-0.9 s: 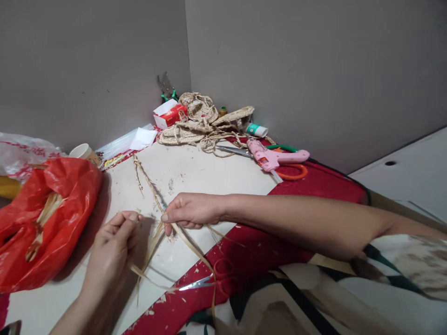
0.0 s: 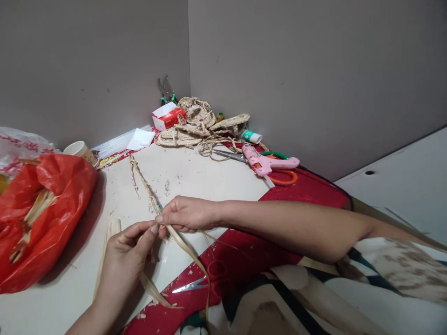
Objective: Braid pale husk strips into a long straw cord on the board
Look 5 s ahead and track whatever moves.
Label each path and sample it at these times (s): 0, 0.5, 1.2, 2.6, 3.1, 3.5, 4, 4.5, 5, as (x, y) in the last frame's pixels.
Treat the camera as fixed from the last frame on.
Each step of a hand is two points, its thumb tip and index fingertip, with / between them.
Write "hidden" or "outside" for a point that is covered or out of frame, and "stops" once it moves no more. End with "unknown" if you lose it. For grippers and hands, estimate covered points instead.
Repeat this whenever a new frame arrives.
braided straw cord: (154, 202) (153, 201) (153, 200) (155, 204) (155, 204) (155, 204) (152, 211) (148, 213) (147, 212)
left hand: (160, 227)/(161, 227) (160, 220)/(164, 218) (165, 227)/(168, 224) (165, 221)/(163, 235) (163, 223)/(160, 238) (165, 222)/(160, 239) (155, 233)/(158, 244) (148, 231)/(140, 250) (149, 234)/(141, 243)
right hand: (155, 221)/(162, 239) (160, 226)/(168, 238) (159, 224)/(168, 237) (168, 228)/(170, 240) (169, 226)/(180, 231) (167, 228)/(178, 232) (156, 237)/(161, 245) (153, 237)/(156, 248) (155, 240)/(158, 248)

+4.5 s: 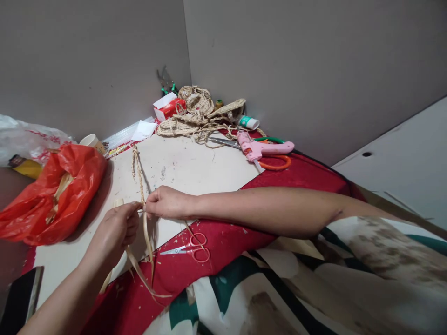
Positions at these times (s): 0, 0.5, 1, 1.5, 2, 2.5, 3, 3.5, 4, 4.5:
left hand: (141, 205)/(134, 218) (141, 207)/(137, 214) (144, 207)/(137, 207) (145, 205)/(137, 215) (144, 207)/(140, 215) (143, 210)/(141, 215) (144, 214)/(142, 207) (141, 209)/(137, 199) (151, 209)/(153, 214) (155, 208)/(153, 221)
right hand: (146, 210)/(148, 219) (148, 213)/(150, 219) (146, 212)/(149, 221) (148, 213)/(158, 215) (148, 212)/(156, 217) (144, 213)/(151, 221) (143, 212)/(153, 213) (144, 209)/(154, 212) (153, 212)/(157, 217) (156, 212)/(164, 210)

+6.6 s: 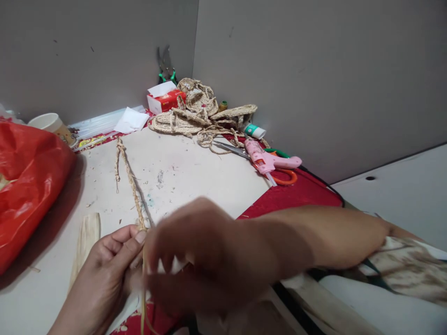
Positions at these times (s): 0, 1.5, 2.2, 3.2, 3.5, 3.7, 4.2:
left hand: (149, 240)/(150, 247) (151, 274)/(152, 283) unknown
right hand: (144, 247)/(151, 256) (143, 244)/(161, 256) (140, 245)/(144, 253) (157, 243)/(175, 247) (156, 267)/(167, 269) (173, 285)/(181, 290) (140, 241)/(155, 252)

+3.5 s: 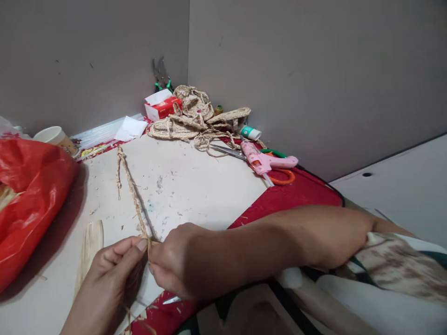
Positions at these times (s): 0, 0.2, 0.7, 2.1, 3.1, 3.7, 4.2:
braided straw cord: (138, 211) (140, 212) (135, 213) (134, 211) (133, 215) (143, 235) (134, 217)
wide pale husk strip: (88, 253) (88, 253) (88, 253) (88, 253) (88, 253) (82, 288) (55, 196)
left hand: (149, 250)/(151, 256) (152, 251)/(155, 253) (152, 254)/(153, 251) (139, 251)/(136, 240) (146, 246)/(150, 249) (154, 240)/(159, 251) (153, 240)/(156, 256)
right hand: (157, 271)/(168, 273) (174, 288)/(182, 293) (141, 246)/(155, 256) (143, 255)/(146, 266) (162, 237)/(175, 245) (86, 238)/(108, 222) outside/(15, 129)

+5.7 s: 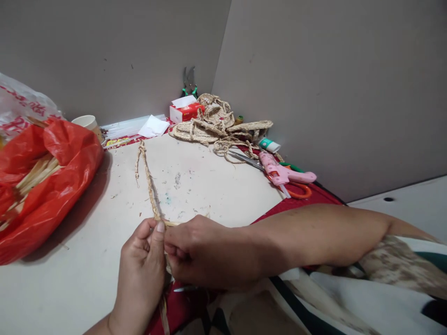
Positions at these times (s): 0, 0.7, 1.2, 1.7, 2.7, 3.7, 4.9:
braided straw cord: (152, 198) (151, 195) (153, 199) (140, 170) (148, 195) (153, 185) (157, 183)
wide pale husk strip: (171, 273) (209, 235) (174, 260) outside (102, 253) stops
narrow pale husk strip: hidden hidden (250, 308) (160, 252) (219, 282) (218, 304) (203, 308)
left hand: (167, 225)/(169, 240) (168, 221)/(164, 231) (166, 221)/(164, 231) (169, 227)/(165, 247) (164, 219)/(156, 226) (159, 211)/(153, 222) (164, 211)/(161, 222)
right hand: (173, 255)/(173, 261) (335, 97)/(328, 140) (195, 291)/(202, 278) (33, 244)/(65, 233) (172, 254)/(183, 247) (175, 256)/(186, 258) (169, 257)/(172, 257)

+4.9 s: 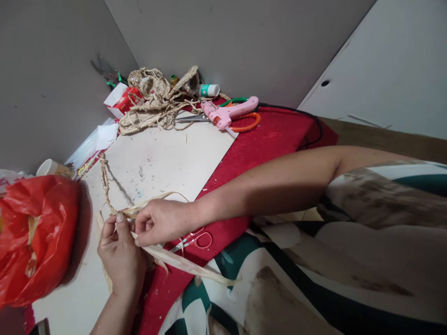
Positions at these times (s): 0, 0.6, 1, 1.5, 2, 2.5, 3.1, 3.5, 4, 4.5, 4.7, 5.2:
braided straw cord: (108, 197) (112, 194) (116, 194) (111, 196) (109, 198) (108, 204) (96, 193) (115, 208) (112, 205) (116, 202) (118, 201) (119, 196)
narrow pale husk strip: (183, 263) (183, 262) (188, 269) (165, 194) (157, 223) (146, 236) (109, 256) (73, 275) stops
left hand: (124, 214)/(131, 222) (130, 215)/(136, 219) (130, 215)/(134, 220) (128, 213)/(126, 224) (128, 215)/(127, 225) (125, 219)/(129, 225) (139, 220)/(132, 239) (130, 218)/(133, 223) (130, 218)/(131, 224) (133, 218)/(135, 221) (135, 219)/(136, 222) (138, 218)/(136, 217)
right hand: (140, 244)/(146, 242) (144, 243)/(155, 243) (142, 235)/(154, 235) (163, 85)/(172, 100) (163, 229)/(167, 220) (156, 235)/(160, 238) unknown

